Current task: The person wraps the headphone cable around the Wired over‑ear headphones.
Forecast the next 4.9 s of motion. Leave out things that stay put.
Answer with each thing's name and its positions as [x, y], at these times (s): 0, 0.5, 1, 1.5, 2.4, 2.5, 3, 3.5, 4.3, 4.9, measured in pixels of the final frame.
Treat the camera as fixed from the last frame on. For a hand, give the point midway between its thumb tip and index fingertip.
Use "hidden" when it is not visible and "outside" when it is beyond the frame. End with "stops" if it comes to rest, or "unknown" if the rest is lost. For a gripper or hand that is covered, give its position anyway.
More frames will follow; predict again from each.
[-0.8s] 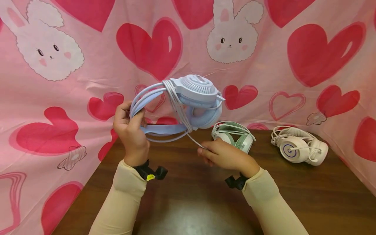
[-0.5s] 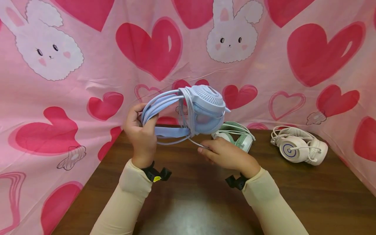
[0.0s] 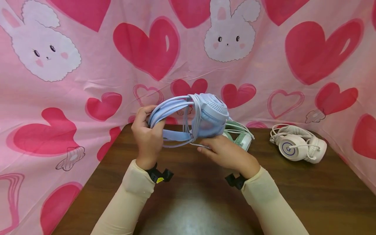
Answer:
light blue wired over-ear headphones: [192, 117] [195, 122] [199, 121] [202, 121] [203, 122] [202, 123] [201, 130] [201, 139] [199, 165] [198, 171]
left hand: [160, 110] [166, 110] [170, 112] [176, 113] [177, 113] [177, 113] [178, 114] [181, 119] [184, 134] [186, 137]
right hand: [200, 153] [198, 150] [200, 141] [201, 134] [205, 132] [204, 133] [201, 138] [206, 136] [218, 134] [216, 156]

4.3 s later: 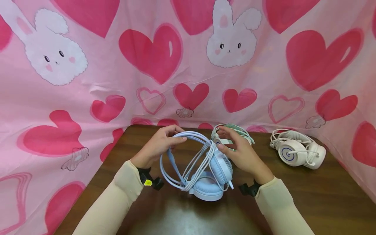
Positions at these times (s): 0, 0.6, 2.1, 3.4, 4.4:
light blue wired over-ear headphones: [200, 168] [199, 173] [190, 160] [165, 144] [161, 140]
left hand: [185, 137] [188, 141] [164, 149] [150, 142] [149, 136]
right hand: [218, 138] [216, 159] [209, 153] [180, 139] [171, 138]

